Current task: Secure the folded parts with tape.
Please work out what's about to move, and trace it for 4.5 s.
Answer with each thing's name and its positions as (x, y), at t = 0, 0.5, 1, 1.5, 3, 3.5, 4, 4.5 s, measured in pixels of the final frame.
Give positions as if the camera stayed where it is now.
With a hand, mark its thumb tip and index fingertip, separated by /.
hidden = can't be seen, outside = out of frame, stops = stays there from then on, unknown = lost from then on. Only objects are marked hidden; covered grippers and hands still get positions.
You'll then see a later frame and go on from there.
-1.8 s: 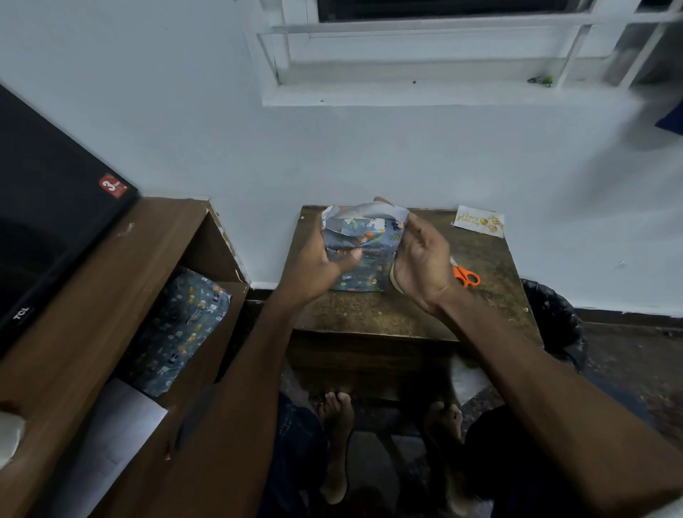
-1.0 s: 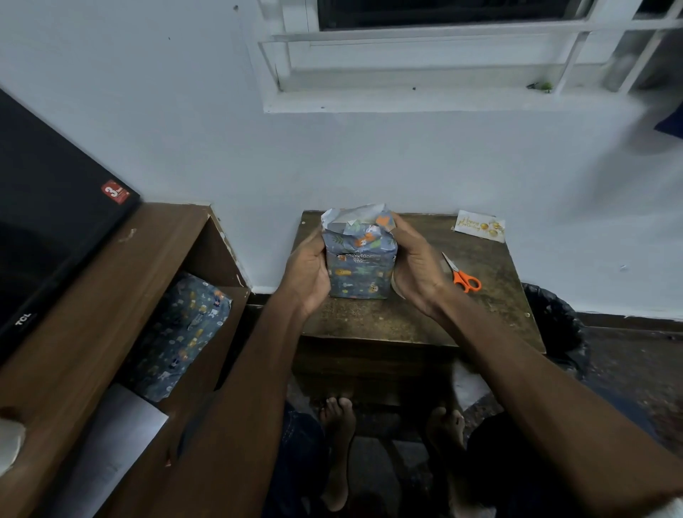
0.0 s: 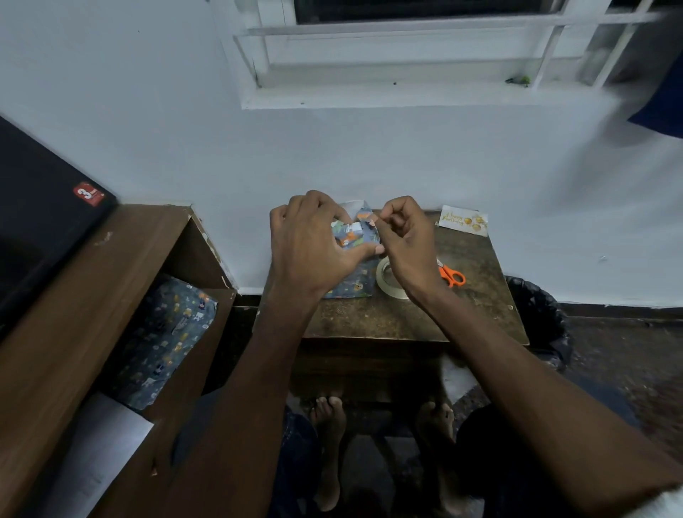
box wrapped in blue patterned paper: (353, 260) (354, 263) (338, 259) (339, 257) (342, 265) stops
left hand: (383, 245)/(346, 224) (375, 253)/(363, 238) (349, 242)/(306, 201) (306, 233)/(308, 223) (327, 243)/(318, 215) (336, 232)/(326, 222) (327, 222)/(323, 216) (337, 224)/(325, 212)
right hand: (375, 220)/(381, 222) (371, 224)/(369, 230) (367, 236)/(368, 232) (361, 240)/(370, 239) (329, 232)/(331, 235) (349, 230)/(363, 224) (352, 225)/(355, 234) (353, 224)/(365, 224)

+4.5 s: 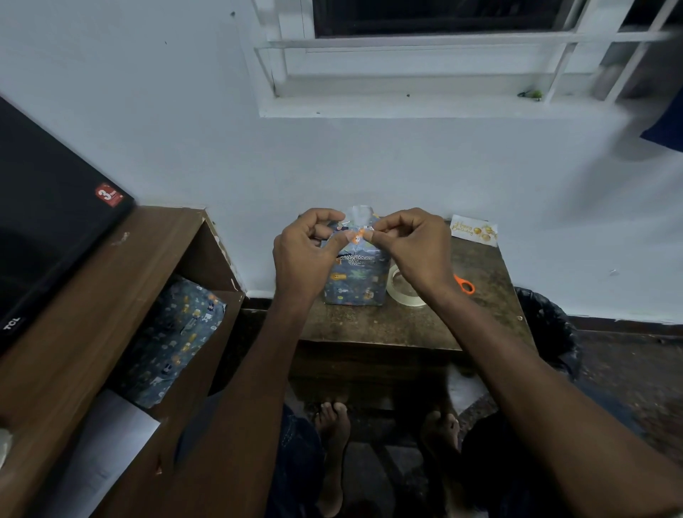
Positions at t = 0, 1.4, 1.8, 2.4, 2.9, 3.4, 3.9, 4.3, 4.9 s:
left hand: (350, 230)/(338, 219) (342, 236)/(344, 232) (341, 238)/(348, 242) (337, 242)/(343, 231) (347, 254)/(339, 241) (344, 249)/(336, 245) (345, 246)/(337, 226) (345, 248)/(338, 225) (344, 249)/(340, 233)
right hand: (366, 231)/(377, 231) (370, 240)/(368, 232) (371, 240)/(371, 243) (379, 242)/(365, 232) (382, 240)/(367, 233) (365, 253)/(368, 235) (386, 235)/(374, 227) (376, 233)/(370, 226) (357, 257)/(353, 224)

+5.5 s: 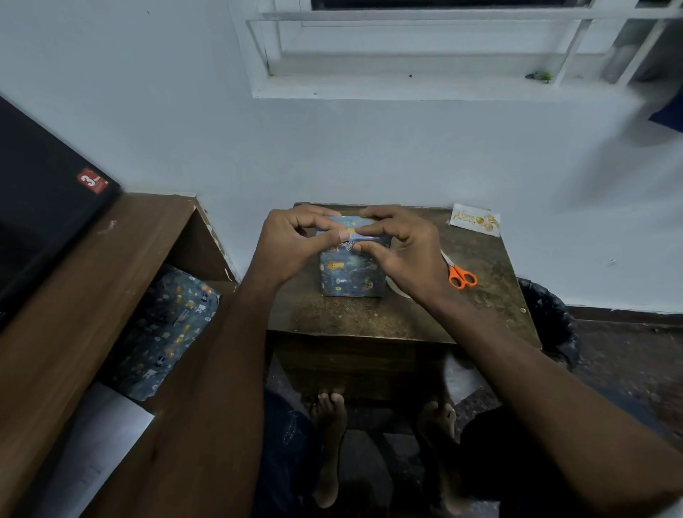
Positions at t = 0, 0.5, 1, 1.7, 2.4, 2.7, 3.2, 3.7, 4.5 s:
box wrapped in blue patterned paper: (351, 262) (362, 267) (369, 263) stops
roll of clear tape: (401, 286) (401, 286) (415, 276) (450, 240) (461, 213) (456, 225) (462, 220) (472, 215) (446, 228)
left hand: (342, 234)/(338, 229) (401, 187)/(421, 187) (392, 211)/(411, 199) (394, 207)/(411, 200) (425, 222)/(421, 187) (424, 212)/(430, 200) (414, 205)/(416, 203) (404, 211)/(411, 200) (412, 188)/(413, 204)
right hand: (359, 243)/(363, 228) (374, 239)/(370, 237) (405, 270)/(407, 274) (449, 228)/(451, 240) (456, 208)/(439, 206) (424, 217)/(409, 212) (435, 207)/(421, 197) (442, 200)/(434, 189) (420, 213)/(399, 230)

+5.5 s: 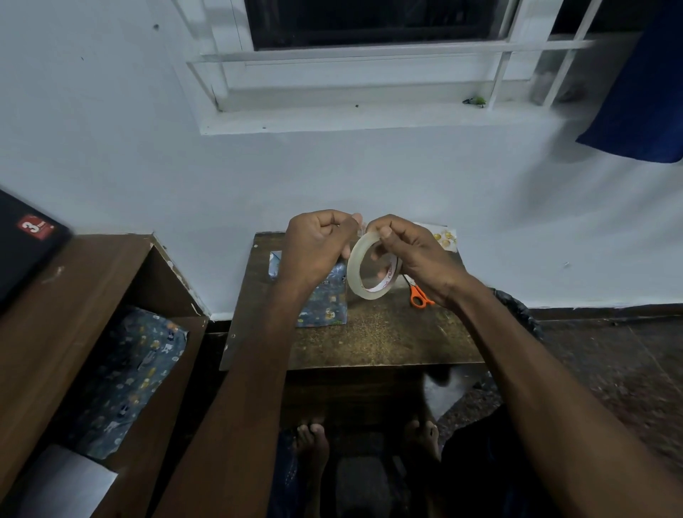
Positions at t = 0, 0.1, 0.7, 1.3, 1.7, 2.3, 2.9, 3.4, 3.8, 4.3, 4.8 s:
roll of clear tape: (374, 265) (373, 266) (364, 271) (364, 274) (374, 266) (374, 264) (377, 266) (366, 272) (374, 282) (373, 270) (370, 270)
orange-handled scissors: (417, 294) (417, 294) (417, 294) (417, 294) (417, 294) (417, 294) (417, 294) (417, 294) (414, 290) (404, 287) (393, 284)
left hand: (356, 216)/(360, 231) (357, 215)/(359, 230) (346, 206)/(352, 213) (352, 222)/(355, 220) (349, 214)/(348, 209) (360, 218)/(354, 210) (367, 225)/(353, 198) (371, 235)/(360, 208) (363, 248)/(378, 226) (357, 243)/(373, 216) (363, 243)/(373, 216)
right hand: (379, 229)/(366, 239) (378, 229)/(363, 239) (364, 240)/(348, 253) (360, 254)/(344, 257) (367, 249)/(351, 244) (369, 246)/(357, 240) (369, 246)/(356, 244) (368, 280)/(354, 245) (428, 284)/(424, 285) (418, 285)/(417, 276) (407, 281)/(406, 269)

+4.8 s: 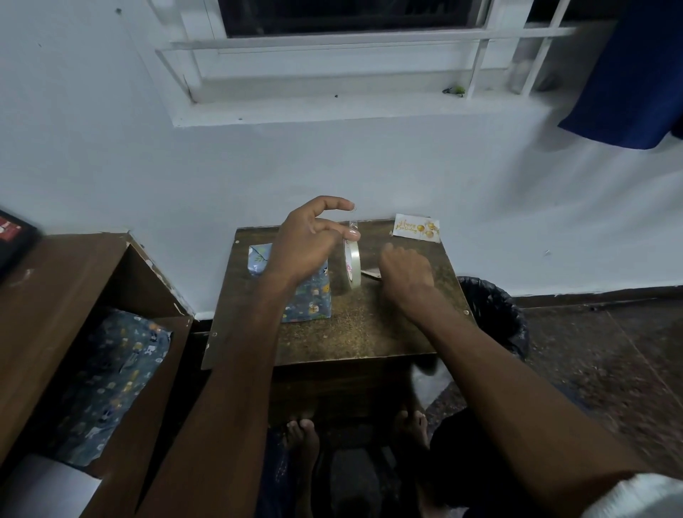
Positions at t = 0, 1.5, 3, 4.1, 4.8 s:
roll of clear tape: (352, 263) (352, 267) (347, 271) (351, 265) (374, 252)
orange-handled scissors: (374, 276) (392, 249) (391, 255) (378, 284) (378, 284)
cut piece of clear tape: hidden hidden (349, 209) (314, 190) (290, 169)
left hand: (344, 235)/(353, 207) (333, 244)/(355, 209) (357, 242)/(346, 200) (352, 224)/(313, 186) (307, 223)/(288, 172)
right hand: (391, 273)/(389, 260) (404, 266)/(391, 248) (395, 267)/(388, 256) (366, 241)/(351, 234) (383, 267)/(389, 259)

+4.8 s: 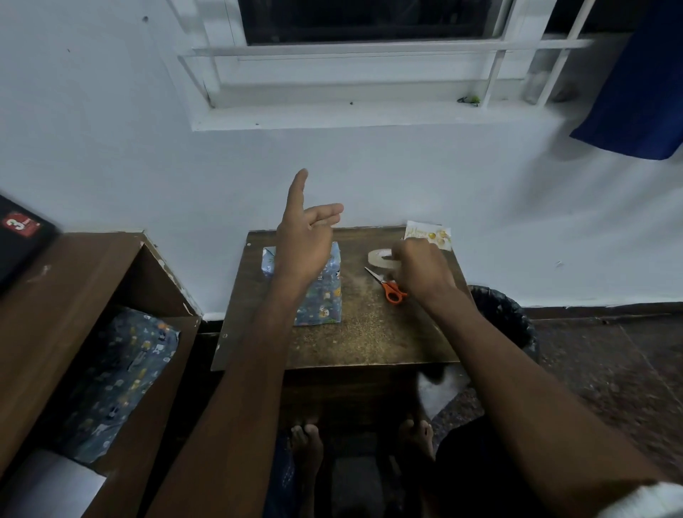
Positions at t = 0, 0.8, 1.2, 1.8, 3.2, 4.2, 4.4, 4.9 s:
box wrapped in blue patterned paper: (318, 288) (302, 286) (301, 287) (302, 286) (303, 287) (328, 301) stops
roll of clear tape: (386, 258) (384, 275) (384, 275) (384, 275) (384, 275) (384, 275) (384, 275) (383, 269)
cut piece of clear tape: (306, 174) (279, 171) (299, 254) (304, 248) hidden hidden hidden hidden
left hand: (320, 228)/(304, 177) (256, 191)/(279, 182) (268, 227)/(297, 253) (263, 221)/(299, 252) (274, 225)/(304, 239) (338, 216)/(357, 202) (340, 220)/(355, 207) (354, 220)/(364, 218)
right hand: (394, 274)/(401, 265) (313, 272)/(315, 252) (315, 275)/(319, 257) (318, 272)/(320, 248) (331, 267)/(310, 257) (330, 272)/(333, 257) (359, 273)/(357, 251) (391, 292)/(390, 283)

